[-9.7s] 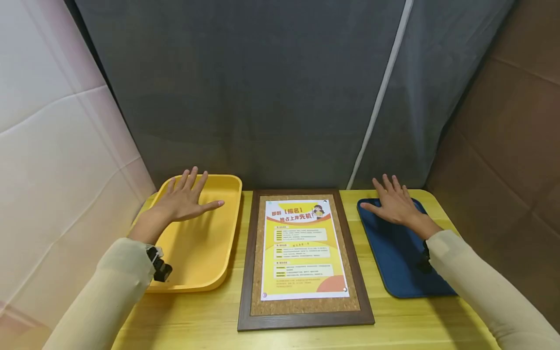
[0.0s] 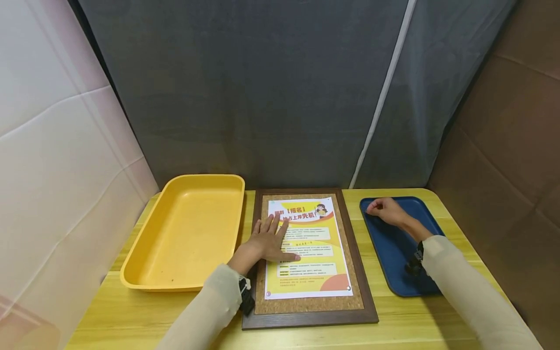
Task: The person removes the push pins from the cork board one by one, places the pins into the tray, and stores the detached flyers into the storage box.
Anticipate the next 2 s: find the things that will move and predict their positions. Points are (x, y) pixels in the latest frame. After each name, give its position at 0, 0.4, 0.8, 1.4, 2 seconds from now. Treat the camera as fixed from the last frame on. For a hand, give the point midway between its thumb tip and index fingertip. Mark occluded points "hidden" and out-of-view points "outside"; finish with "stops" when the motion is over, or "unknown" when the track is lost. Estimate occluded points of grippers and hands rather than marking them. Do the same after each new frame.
right hand: (355, 211) (359, 213) (365, 215) (367, 217) (362, 212)

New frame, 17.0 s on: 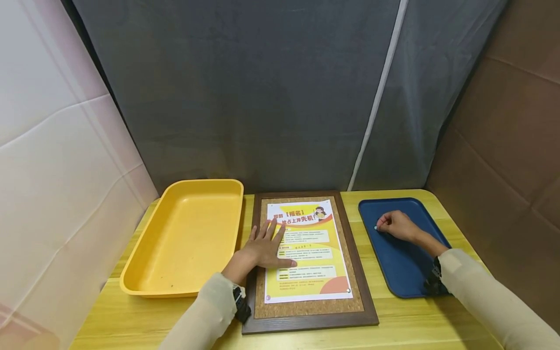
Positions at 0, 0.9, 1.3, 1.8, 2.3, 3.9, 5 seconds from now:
right hand: (364, 228) (365, 226) (359, 232) (350, 238) (339, 255) (336, 287) (337, 287)

